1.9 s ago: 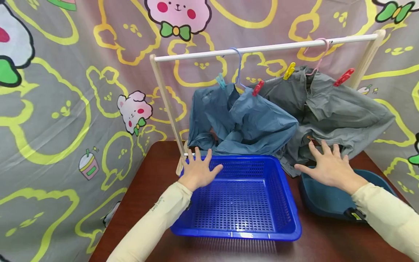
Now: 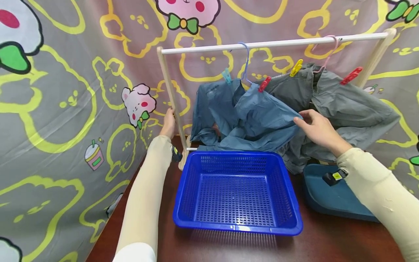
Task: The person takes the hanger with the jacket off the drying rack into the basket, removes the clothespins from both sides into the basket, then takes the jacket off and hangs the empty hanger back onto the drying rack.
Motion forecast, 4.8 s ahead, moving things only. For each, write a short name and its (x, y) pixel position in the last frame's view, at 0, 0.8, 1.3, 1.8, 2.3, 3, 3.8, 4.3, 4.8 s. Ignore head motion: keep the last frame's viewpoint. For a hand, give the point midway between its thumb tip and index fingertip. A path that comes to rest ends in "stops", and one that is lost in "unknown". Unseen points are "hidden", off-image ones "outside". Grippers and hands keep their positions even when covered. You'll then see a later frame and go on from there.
blue jacket: (244, 122) (244, 121) (244, 121) (244, 122) (245, 121) (245, 121) (253, 127) (259, 138) (260, 146)
blue plastic hanger: (244, 79) (245, 80) (245, 79) (245, 80) (245, 78) (245, 77) (255, 87) (254, 110) (248, 127)
red clothespin: (264, 84) (264, 84) (264, 84) (264, 84) (265, 83) (267, 81) (284, 90) (284, 113) (277, 132)
light blue clothespin: (227, 76) (227, 76) (227, 76) (227, 76) (227, 75) (223, 74) (229, 87) (230, 111) (226, 132)
right hand: (297, 115) (286, 107) (284, 108) (281, 110) (281, 107) (286, 105) (304, 115) (306, 136) (301, 150)

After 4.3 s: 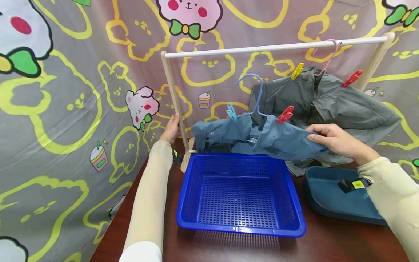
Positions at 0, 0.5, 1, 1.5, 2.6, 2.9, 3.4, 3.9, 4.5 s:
blue jacket: (261, 140) (261, 148) stops
blue plastic hanger: (256, 112) (250, 129) (251, 130) (251, 130) stops
red clothespin: (285, 115) (278, 134) (279, 133) (279, 132) (277, 127) (275, 125) (273, 127) (272, 124) (273, 124)
light blue clothespin: (232, 113) (228, 134) (229, 133) (228, 133) (227, 131) (226, 131) stops
left hand: (178, 114) (179, 114) (176, 123) (207, 136) (214, 146) (213, 147) (213, 153) stops
right hand: (307, 137) (302, 151) (302, 150) (301, 150) (298, 144) (295, 139) (279, 125) (274, 120) (276, 120)

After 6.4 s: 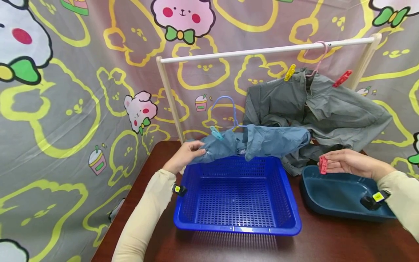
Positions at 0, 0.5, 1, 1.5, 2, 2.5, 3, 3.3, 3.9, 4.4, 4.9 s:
blue jacket: (253, 143) (253, 144) (253, 143) (253, 144) (253, 144) (253, 143) (255, 143) (255, 144) (258, 146) (245, 149) (243, 151)
blue plastic hanger: (236, 126) (237, 126) (237, 126) (237, 127) (237, 127) (238, 126) (239, 126) (241, 126) (245, 128) (247, 128) (252, 121)
red clothespin: (323, 164) (319, 174) (317, 182) (319, 186) (318, 187) (314, 186) stops
light blue clothespin: (216, 133) (216, 134) (217, 134) (217, 134) (217, 134) (218, 134) (219, 134) (220, 134) (223, 135) (226, 136) (228, 137)
left hand: (206, 150) (207, 151) (207, 150) (207, 150) (208, 150) (208, 150) (208, 150) (209, 150) (212, 151) (215, 152) (216, 152)
right hand: (324, 158) (317, 170) (314, 178) (317, 182) (317, 183) (318, 181) (321, 175) (312, 170) (274, 151) (246, 140) (230, 134)

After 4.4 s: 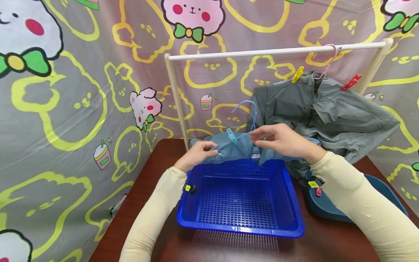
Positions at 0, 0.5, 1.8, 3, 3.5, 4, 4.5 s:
blue jacket: (250, 149) (249, 152) (250, 153) (249, 151) (246, 147) (263, 144) (262, 144)
blue plastic hanger: (253, 128) (258, 122) (262, 122) (260, 117) (253, 125) (250, 127) (249, 126)
light blue clothespin: (232, 136) (233, 136) hidden (238, 137) (253, 143) (279, 158) (313, 172)
right hand: (253, 140) (236, 134) (232, 136) (235, 131) (252, 135) (277, 150) (311, 164)

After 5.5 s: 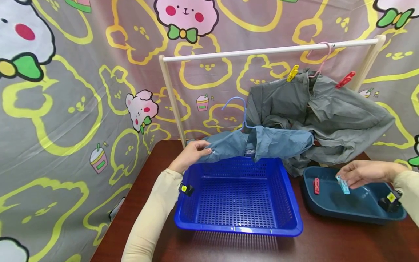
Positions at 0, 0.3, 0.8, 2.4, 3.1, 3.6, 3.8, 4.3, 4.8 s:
blue plastic hanger: (245, 126) (245, 126) (245, 126) (244, 124) (241, 121) (242, 121) (240, 120) (239, 122) (235, 126)
light blue clothespin: (343, 184) (344, 186) (342, 190) (333, 192) (333, 192) (333, 192) (333, 192) hidden hidden
right hand: (340, 180) (342, 181) (342, 187) (342, 179) (309, 147) (284, 128) (278, 128) (277, 131) (274, 134)

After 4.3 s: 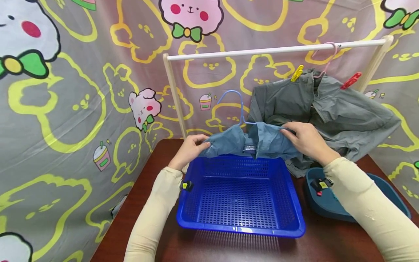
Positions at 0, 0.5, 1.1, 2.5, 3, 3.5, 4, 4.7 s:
blue jacket: (259, 142) (256, 144) (252, 146) (240, 144) (246, 144) stops
blue plastic hanger: (242, 122) (238, 126) (235, 130) (230, 129) (227, 129) (228, 129) stops
left hand: (212, 143) (217, 141) (227, 136) (221, 137) (218, 135) (220, 135) stops
right hand: (281, 132) (277, 134) (274, 137) (253, 138) (275, 133) (289, 130) (284, 126) (294, 127)

